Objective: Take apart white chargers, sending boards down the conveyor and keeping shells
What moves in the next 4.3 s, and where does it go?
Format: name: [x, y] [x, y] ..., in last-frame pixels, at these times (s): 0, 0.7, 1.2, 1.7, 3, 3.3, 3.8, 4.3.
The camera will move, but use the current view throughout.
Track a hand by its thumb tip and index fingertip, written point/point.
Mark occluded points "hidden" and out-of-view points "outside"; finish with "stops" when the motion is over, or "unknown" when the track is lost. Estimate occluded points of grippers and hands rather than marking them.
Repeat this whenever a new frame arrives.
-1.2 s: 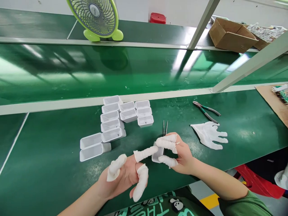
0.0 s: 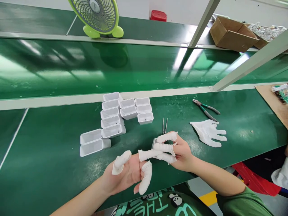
white charger shell: [157, 147] [155, 148] [154, 148] [154, 148] [152, 148] [153, 150] [160, 158] [160, 159]
left hand: [133, 148]/[164, 156] [134, 150]/[164, 154] [132, 152]/[164, 152] [132, 156]/[163, 151] [147, 172]/[141, 181] [144, 172]/[140, 183] [145, 169]/[144, 181] [150, 172]/[152, 175]
right hand: [159, 152]/[155, 149] [159, 152]/[153, 147] [160, 152]/[153, 146] [159, 152]/[153, 144] [158, 158]/[153, 154] [159, 163]/[154, 158] [162, 155]/[156, 155] [166, 146]/[160, 142]

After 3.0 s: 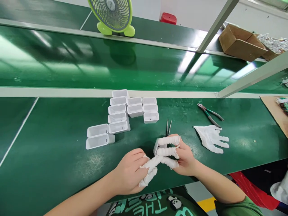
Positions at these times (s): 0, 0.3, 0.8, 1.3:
white charger shell: [158, 148] [159, 149] [163, 158] [163, 160]
left hand: [150, 171]/[143, 180] [147, 170]/[142, 181] [148, 168]/[146, 180] [152, 171]/[154, 175]
right hand: [163, 158]/[158, 154] [164, 163]/[159, 157] [166, 156]/[161, 155] [170, 147]/[165, 143]

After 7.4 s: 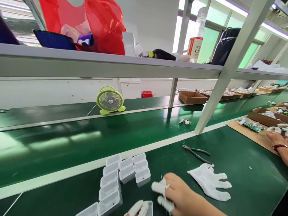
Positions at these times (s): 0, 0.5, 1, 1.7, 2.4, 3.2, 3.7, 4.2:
circuit board with white plug: [185, 122] [181, 123] [168, 128] [167, 176] [161, 189] outside outside outside
right hand: [158, 195]/[160, 195] [169, 128]/[170, 124] [172, 121]/[173, 121] [179, 175]/[177, 173] [173, 195]/[160, 172] outside/[153, 204] outside/[152, 203] outside/[151, 201]

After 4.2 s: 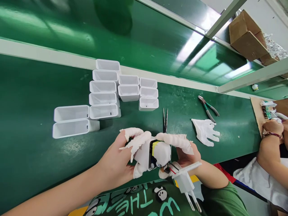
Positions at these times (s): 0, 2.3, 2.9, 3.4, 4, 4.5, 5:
white charger shell: [144, 155] [149, 148] [149, 139] [149, 131] stops
circuit board with white plug: [161, 154] [150, 146] [146, 136] [143, 128] [144, 127] [142, 128] [142, 128]
left hand: [141, 153]/[142, 136] [134, 145]/[141, 144] [124, 129]/[124, 114] [115, 127]/[118, 115] [117, 125]/[117, 114] [120, 125]/[120, 115] [122, 125]/[121, 114]
right hand: [161, 171]/[166, 138] [145, 150]/[145, 135] unknown

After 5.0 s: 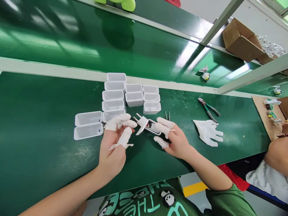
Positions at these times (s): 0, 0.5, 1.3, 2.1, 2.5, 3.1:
white charger shell: [153, 128] [155, 132] [194, 128] [213, 74] [225, 55] [225, 55]
circuit board with white plug: [148, 125] [150, 126] [198, 109] [221, 61] [229, 36] [229, 36]
white charger shell: [113, 115] [113, 115] [113, 115] [116, 118] [122, 120] [134, 126]
metal tweezers: [167, 116] [167, 116] [167, 116] [167, 116] [167, 116] [171, 126]
left hand: [130, 126]/[129, 117] [126, 128]/[127, 117] [136, 135]/[137, 124] [138, 130]/[140, 117] [139, 134]/[143, 121] [137, 128]/[138, 115]
right hand: [157, 137]/[156, 127] [157, 136]/[159, 122] [180, 128]/[169, 124] [203, 83]/[213, 75] [197, 87]/[205, 77] [164, 138]/[164, 130]

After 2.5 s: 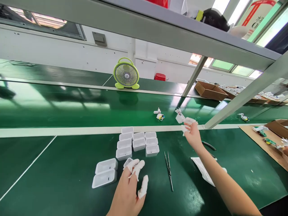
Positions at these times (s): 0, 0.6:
white charger shell: [128, 164] [137, 169]
left hand: [141, 177]/[144, 163] [139, 171]/[140, 158]
right hand: [182, 128]/[185, 120] [165, 181]/[164, 172]

